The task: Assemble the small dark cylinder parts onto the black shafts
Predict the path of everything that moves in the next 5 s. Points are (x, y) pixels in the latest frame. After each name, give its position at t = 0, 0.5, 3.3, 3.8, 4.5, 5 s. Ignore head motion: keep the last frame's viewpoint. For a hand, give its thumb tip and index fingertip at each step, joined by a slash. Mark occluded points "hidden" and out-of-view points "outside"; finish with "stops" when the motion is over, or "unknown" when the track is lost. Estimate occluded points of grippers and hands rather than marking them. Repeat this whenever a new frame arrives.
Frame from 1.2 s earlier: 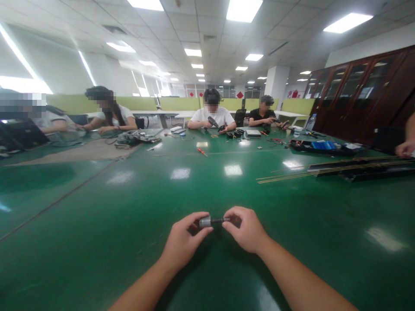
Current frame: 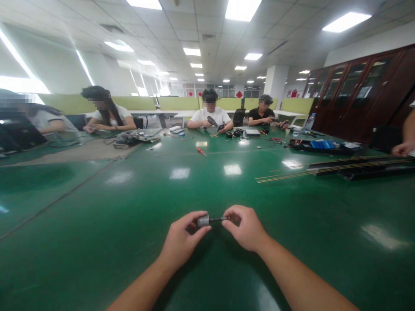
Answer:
black shaft with silver-gray cylinder: (209, 220) (209, 219) hidden hidden (209, 230) (209, 238)
right hand: (225, 222)/(224, 222) (226, 222)/(225, 220) (214, 242)/(211, 239) (214, 245)/(210, 240) (225, 245)/(217, 225) (215, 249)/(211, 235)

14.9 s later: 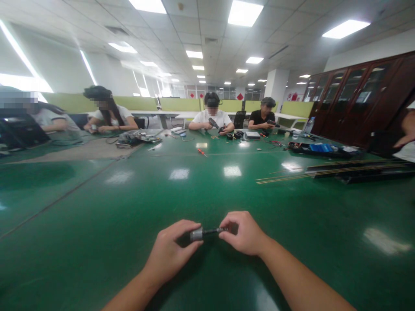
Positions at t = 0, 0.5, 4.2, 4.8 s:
black shaft with silver-gray cylinder: (204, 233) (204, 232) (168, 239) (209, 230)
left hand: (199, 239)/(200, 229) (198, 238)/(200, 227) (185, 244)/(182, 231) (205, 238)/(207, 227)
right hand: (221, 235)/(221, 234) (222, 234)/(221, 232) (213, 260)/(207, 230) (216, 240)/(211, 226)

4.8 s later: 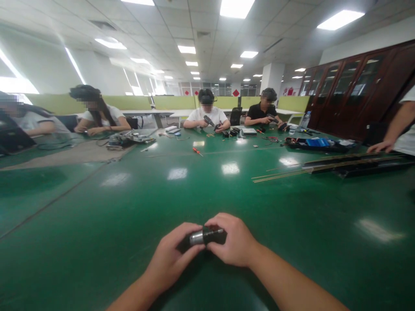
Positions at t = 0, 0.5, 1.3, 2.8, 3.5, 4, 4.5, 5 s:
right hand: (211, 246)/(205, 231) (212, 245)/(211, 241) (212, 243)/(211, 241) (212, 243)/(212, 240) stops

